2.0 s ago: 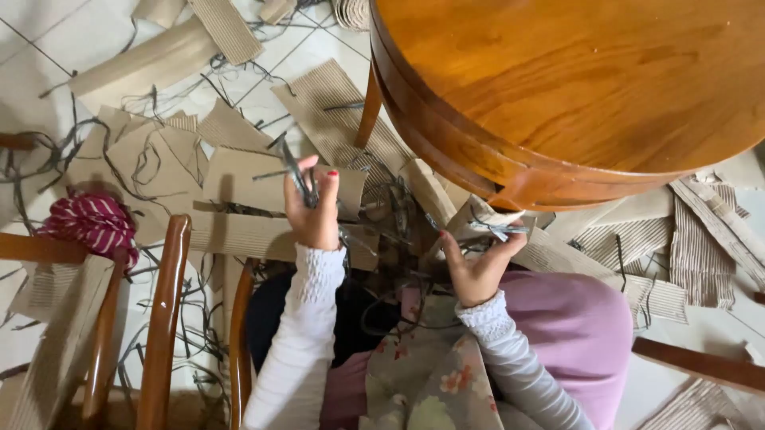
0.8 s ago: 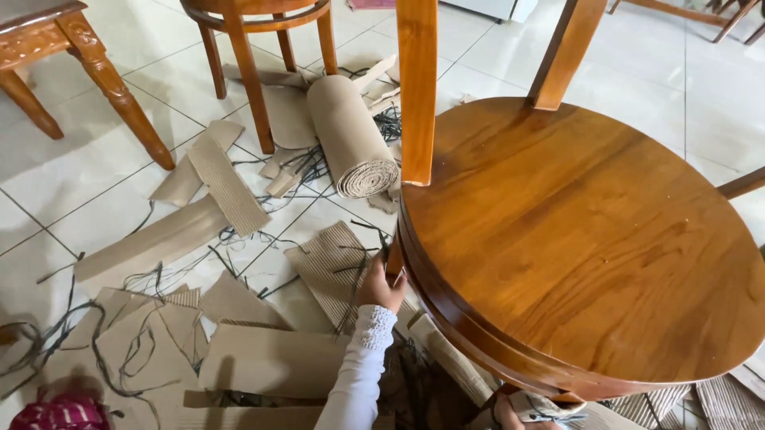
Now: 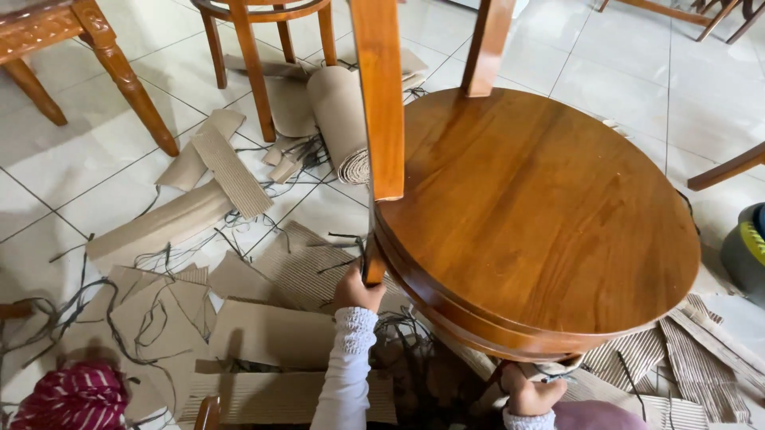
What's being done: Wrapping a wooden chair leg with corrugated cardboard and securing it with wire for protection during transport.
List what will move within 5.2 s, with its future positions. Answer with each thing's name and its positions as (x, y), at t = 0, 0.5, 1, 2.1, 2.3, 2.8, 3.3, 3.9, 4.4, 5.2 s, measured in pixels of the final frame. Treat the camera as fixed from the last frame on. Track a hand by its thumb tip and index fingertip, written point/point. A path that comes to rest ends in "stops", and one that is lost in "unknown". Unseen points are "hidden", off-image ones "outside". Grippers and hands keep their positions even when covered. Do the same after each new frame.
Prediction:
round-seat wooden chair: (532, 215) (473, 185) (468, 186) (500, 233) (506, 238) (529, 246) (531, 251) (521, 250) stops
dark gray tying strand: (357, 254) (344, 277) (350, 292) (360, 292) (376, 300) (392, 317) (394, 324) (389, 345) (390, 332) (381, 340)
left hand: (377, 283)/(370, 269) (379, 299)/(356, 292) (383, 309)/(357, 304) (392, 305)/(371, 298) (406, 314)/(384, 319) (428, 328)/(404, 312) (422, 333)/(401, 313) (391, 345)/(411, 348) (391, 335)/(410, 339) (388, 336)/(400, 337)
right hand: (505, 368)/(506, 373) (534, 291)/(555, 276) (501, 308)/(560, 295) (373, 314)/(381, 302) (389, 320)/(392, 307) (436, 415)/(438, 397) (432, 423)/(429, 407) outside (435, 369)/(465, 356) outside

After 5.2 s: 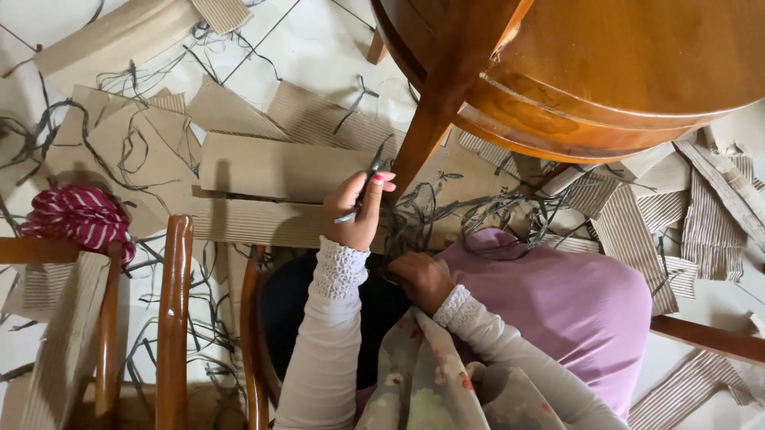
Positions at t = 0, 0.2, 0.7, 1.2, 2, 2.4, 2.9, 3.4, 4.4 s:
wide corrugated cardboard strip: (285, 168) (285, 168) (285, 168) (278, 167) (344, 216) (399, 229) (349, 228) (330, 212) (417, 161)
dark gray tying strand: (369, 177) (352, 168) (324, 165) (320, 172) (319, 164) (321, 168) (342, 135) (284, 125) (306, 157)
left hand: (377, 172)/(392, 175) (358, 169)/(376, 169) (331, 170)/(344, 174) (332, 175)/(328, 182) (332, 168)/(341, 159) (340, 166)/(355, 171) (318, 165)/(324, 194) (292, 182)/(307, 184) (315, 149)/(336, 136)
right hand: (393, 270)/(389, 274) (376, 269)/(370, 258) (381, 248)/(399, 240) (350, 210)/(355, 190) (423, 240)/(418, 237) (479, 213)/(495, 183) (411, 222)/(417, 202) (380, 263)/(379, 254) (426, 202)/(434, 197)

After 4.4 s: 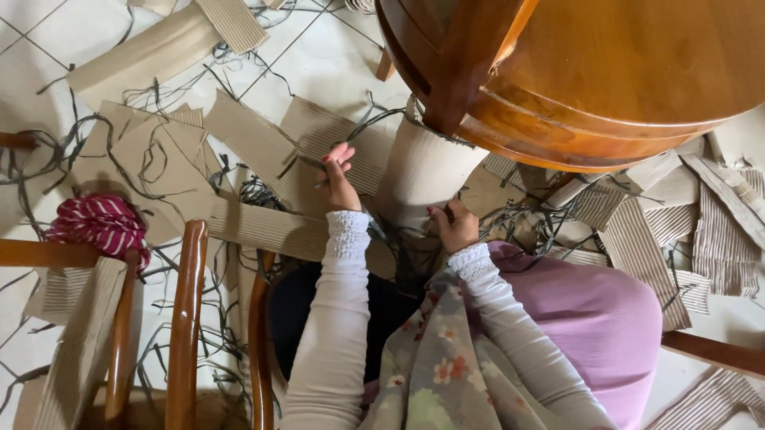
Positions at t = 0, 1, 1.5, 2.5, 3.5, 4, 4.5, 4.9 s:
wide corrugated cardboard strip: (424, 170) (421, 164) (421, 164) (421, 164) (435, 156) (432, 156) (435, 157) (429, 162)
dark gray tying strand: (318, 164) (356, 206) (371, 186) (432, 215) (534, 247) (540, 220) (474, 178) (395, 118)
left hand: (326, 157)/(346, 144) (356, 200)/(364, 234) (382, 221)/(385, 182) (425, 195)/(435, 208) (444, 162)/(403, 128) (444, 169)/(403, 139) (458, 174)/(409, 129) (392, 120)/(382, 102)
right hand: (433, 210)/(441, 205) (373, 213)/(363, 196) (373, 198)/(377, 184) (438, 226)/(434, 221) (552, 273)/(552, 264) (551, 238)/(543, 233) (485, 159)/(475, 167) (474, 145)/(466, 162)

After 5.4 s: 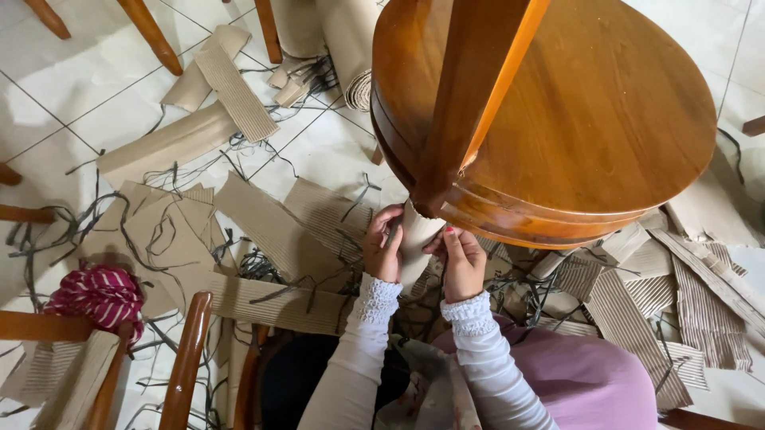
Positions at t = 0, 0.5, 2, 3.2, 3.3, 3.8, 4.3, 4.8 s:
wide corrugated cardboard strip: (417, 239) (410, 237) (410, 237) (439, 243) (436, 238) (423, 237) (430, 231) (417, 229)
dark gray tying strand: (400, 227) (410, 237) (425, 255) (480, 267) (478, 263) (438, 247) (425, 253) (486, 267)
left hand: (401, 221)/(399, 212) (401, 228)/(397, 223) (458, 311)/(461, 301) (439, 254)/(379, 222) (449, 252)/(393, 218) (391, 230)/(392, 230) (422, 233)/(399, 206) (435, 232)/(401, 205)
right hand: (452, 230)/(441, 239) (434, 243)/(434, 247) (414, 249)/(418, 258) (485, 283)/(461, 299) (487, 281)/(463, 301) (451, 269)/(435, 273) (432, 259)/(423, 265) (500, 281)/(483, 280)

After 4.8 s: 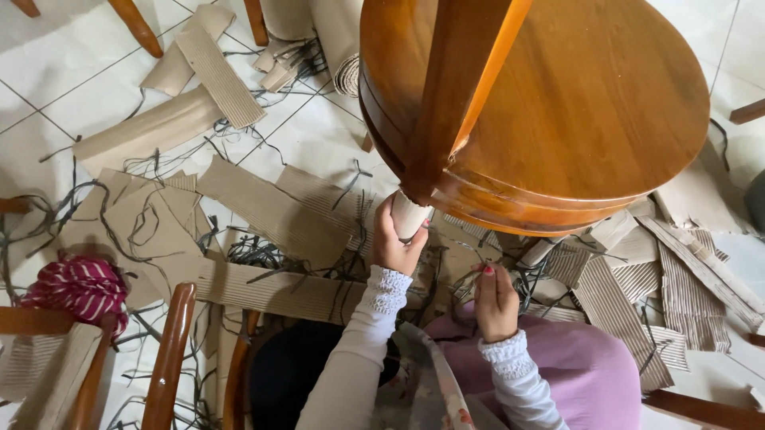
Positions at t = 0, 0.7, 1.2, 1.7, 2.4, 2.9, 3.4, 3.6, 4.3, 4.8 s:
wide corrugated cardboard strip: (409, 219) (407, 221) (395, 215) stops
dark gray tying strand: (478, 257) (449, 222) (435, 222) (365, 204) (403, 231) (416, 248) (418, 246) (419, 247) (405, 243) (404, 222)
left hand: (427, 221)/(393, 194) (430, 223)/(393, 195) (396, 216)/(385, 203) (377, 199)/(389, 193) (393, 230)/(409, 235) (418, 272)/(439, 274) (401, 229)/(413, 224) (401, 223)/(415, 225) (415, 241)/(422, 229) (407, 219)/(411, 214)
right hand: (492, 270)/(474, 269) (455, 224)/(441, 232) (439, 205)/(434, 220) (436, 206)/(430, 223) (411, 238)/(412, 249) (411, 243)/(415, 258) (410, 235)/(407, 249) (407, 234)/(407, 247) (400, 251)/(406, 248) (416, 233)/(408, 231)

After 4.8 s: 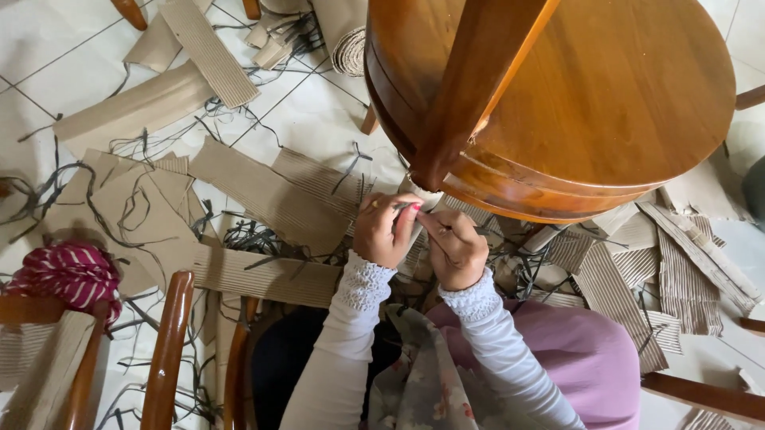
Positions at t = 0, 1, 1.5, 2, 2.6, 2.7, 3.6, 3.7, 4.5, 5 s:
dark gray tying strand: (412, 208) (407, 225) (411, 210) (407, 202) (416, 206) (418, 203) (406, 204) (404, 200) (418, 198) (412, 205)
left hand: (415, 205)/(419, 199) (400, 223)/(396, 228) (393, 190)/(394, 197) (396, 198)/(388, 195) (410, 197)/(406, 205) (408, 195)/(405, 204) (409, 208)/(407, 210) (406, 206)/(405, 206) (411, 212)/(400, 203) (410, 209)/(388, 187)
right hand: (426, 220)/(417, 218) (424, 224)/(427, 225) (428, 238)/(429, 245) (425, 219)/(432, 220) (436, 217)/(442, 221) (437, 215)/(443, 220) (413, 212)/(414, 205) (414, 211)/(412, 207) (419, 208)/(422, 207) (417, 212)/(419, 211)

